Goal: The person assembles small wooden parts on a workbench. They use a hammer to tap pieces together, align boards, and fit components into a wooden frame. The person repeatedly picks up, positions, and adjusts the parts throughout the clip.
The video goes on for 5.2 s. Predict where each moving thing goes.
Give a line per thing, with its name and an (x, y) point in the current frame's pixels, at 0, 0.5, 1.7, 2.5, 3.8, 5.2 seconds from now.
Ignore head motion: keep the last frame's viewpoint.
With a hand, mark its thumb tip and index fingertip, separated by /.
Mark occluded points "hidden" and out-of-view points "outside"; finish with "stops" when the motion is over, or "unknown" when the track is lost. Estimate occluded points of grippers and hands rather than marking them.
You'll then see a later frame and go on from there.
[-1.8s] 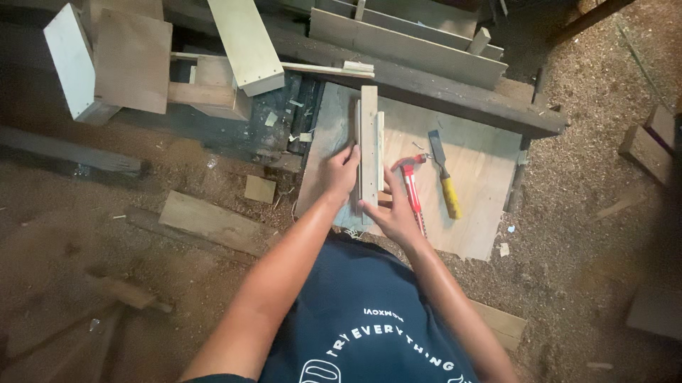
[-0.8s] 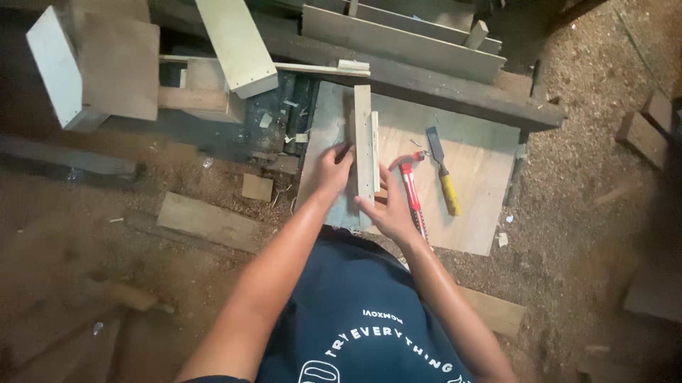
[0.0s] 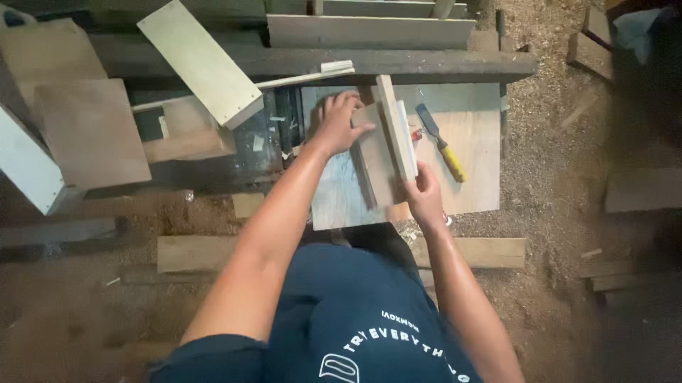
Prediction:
wooden frame with two rails and white panel: (394, 136) (352, 158) (357, 171) stops
narrow brown plywood panel: (375, 155) (341, 162) (349, 172) stops
left hand: (373, 130)/(360, 108) (320, 129)/(313, 128) (328, 133)/(322, 125) (325, 134)/(319, 128) (330, 133)/(323, 129) (330, 139)/(321, 135)
right hand: (406, 183)/(407, 166) (382, 182)/(378, 167) (369, 214)/(370, 219) stops

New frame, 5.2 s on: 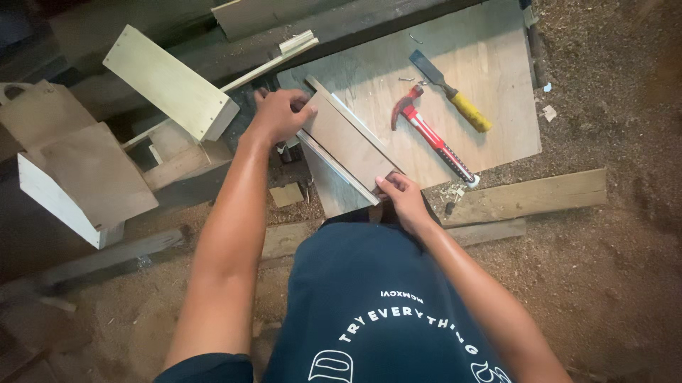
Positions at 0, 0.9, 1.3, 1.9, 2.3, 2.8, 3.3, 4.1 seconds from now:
wooden frame with two rails and white panel: (347, 139) (339, 143) (339, 143) (339, 143) (343, 142) (339, 156) (349, 141) (302, 139)
narrow brown plywood panel: (346, 140) (348, 136) (338, 120) (318, 117) (316, 117) (288, 135) (311, 116) (334, 134)
left hand: (314, 110)/(308, 108) (313, 105)/(312, 89) (298, 130)/(291, 121) (284, 142)/(277, 135) (319, 153)/(288, 124) (296, 179)/(257, 154) (322, 151)/(284, 125) (218, 125)/(186, 120)
right hand: (379, 180)/(377, 186) (378, 171)/(381, 176) (392, 110)/(395, 98) (384, 127)/(387, 124) (387, 151)/(390, 134) (370, 163)/(366, 156) (397, 142)/(384, 152) (367, 168)/(340, 129)

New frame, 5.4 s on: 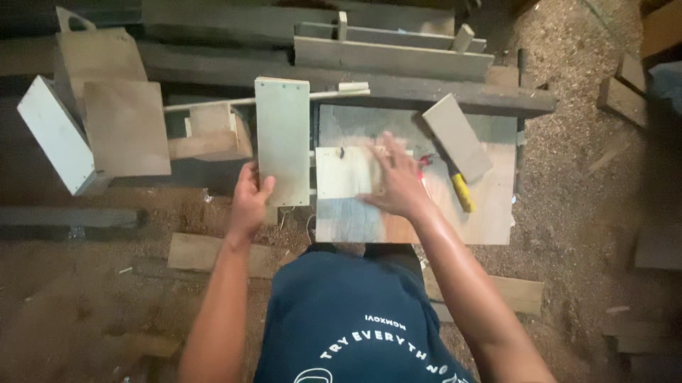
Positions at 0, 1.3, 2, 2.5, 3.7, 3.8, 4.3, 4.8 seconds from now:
wooden frame with two rails and white panel: (350, 172) (370, 177) (362, 167) (361, 168) (382, 173) (392, 191) (418, 222) (430, 217)
cream board with end blocks: (282, 141) (341, 164) (347, 143) (345, 141) (346, 158) (347, 153) (342, 163) (344, 165)
left hand: (271, 179)/(270, 166) (345, 198)/(354, 195) (333, 187)/(360, 196) (334, 189)/(359, 194) (349, 180)/(344, 169) (351, 177)/(343, 164) (339, 175)/(331, 166) (340, 177)/(331, 167)
right hand: (367, 199)/(376, 146) (359, 195)/(396, 176) (344, 198)/(386, 174) (342, 198)/(385, 171) (370, 205)/(403, 170) (386, 225)/(417, 184) (411, 259)/(448, 211) (431, 259)/(457, 198)

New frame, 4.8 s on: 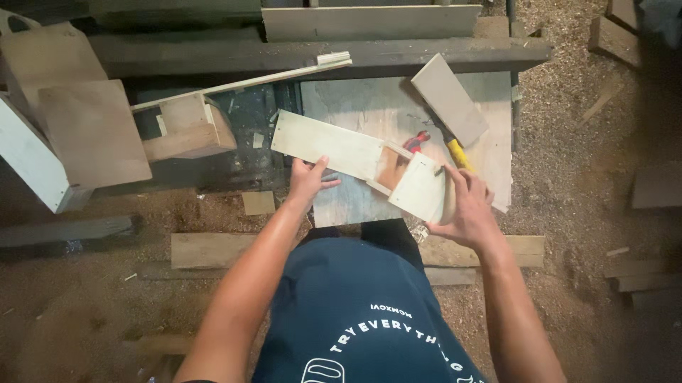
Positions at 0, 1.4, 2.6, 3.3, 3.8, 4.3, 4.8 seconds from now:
wooden frame with two rails and white panel: (422, 188) (409, 169) (446, 171) (378, 162) (351, 152) (352, 132) (352, 132)
narrow brown plywood panel: (450, 100) (450, 100) (450, 100) (450, 100) (450, 100) (440, 108) (417, 114)
cream board with end blocks: (328, 145) (335, 149) (344, 147) (320, 139) (301, 128) (292, 130) (332, 145)
left hand: (325, 158)/(315, 149) (295, 170)/(310, 112) (327, 180)/(316, 155) (308, 169)/(304, 160) (309, 169)/(268, 145) (283, 175)/(252, 130) (309, 182)/(297, 136)
right hand: (428, 230)/(448, 165) (413, 207)/(444, 145) (468, 175)/(433, 148) (398, 164)/(379, 156) (375, 152)/(368, 146) (431, 132)/(453, 110) (423, 149)/(447, 107)

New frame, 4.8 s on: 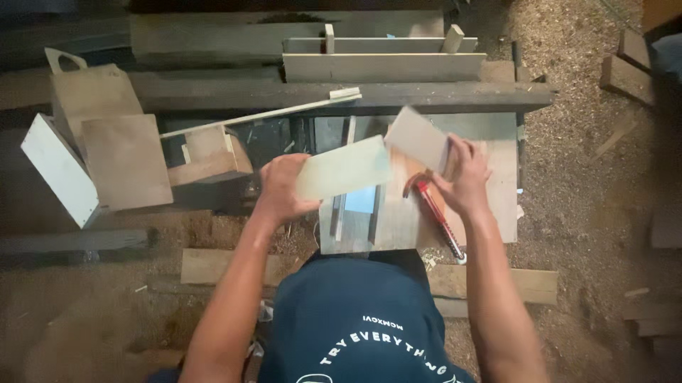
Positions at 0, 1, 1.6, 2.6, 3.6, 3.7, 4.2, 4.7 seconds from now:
narrow brown plywood panel: (424, 141) (356, 185) stops
cream board with end blocks: (341, 169) (348, 164) (348, 165) (351, 165) (352, 165) (353, 163) (355, 166) (359, 167)
left hand: (319, 204)/(309, 161) (335, 209)/(331, 165) (335, 212)/(329, 167) (304, 180)/(295, 158) (314, 179)/(295, 155) (315, 179)/(296, 155) (316, 181)/(301, 157) (343, 206)/(329, 161)
right hand: (429, 175)/(453, 136) (379, 205)/(370, 168) (376, 209)/(369, 167) (399, 179)/(404, 176) (396, 182)/(401, 181) (396, 181)/(401, 179) (399, 181)/(406, 175) (388, 192)/(389, 172)

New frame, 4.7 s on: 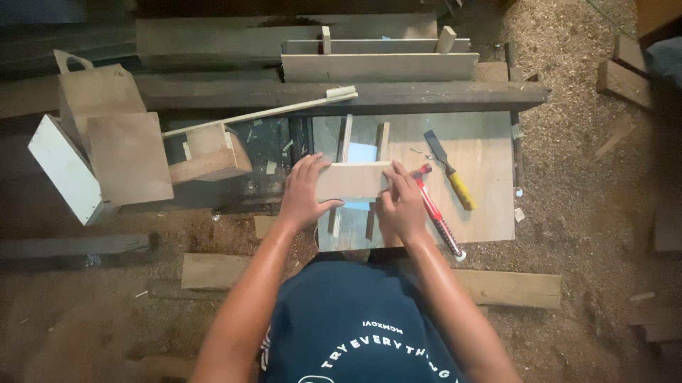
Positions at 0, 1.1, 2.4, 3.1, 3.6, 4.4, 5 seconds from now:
narrow brown plywood panel: (352, 182) (340, 186) (329, 188) (440, 150) stops
cream board with end blocks: (354, 165) (334, 176) (334, 176) (334, 176) (357, 182) (352, 181) (478, 138)
wide brown plywood panel: (129, 157) (129, 157) (190, 146) (310, 171) (305, 168) (300, 168) (285, 158)
left hand: (342, 206)/(327, 162) (302, 174)/(281, 147) (131, 155)/(193, 115) (323, 201)/(295, 158) (321, 197)/(290, 158) (317, 191)/(286, 160) (300, 182)/(280, 157)
right hand: (386, 193)/(386, 173) (392, 195)/(388, 176) (370, 208)/(387, 167) (447, 186)/(459, 179) (396, 181)/(401, 173) (358, 212)/(369, 160) (453, 181)/(486, 164)

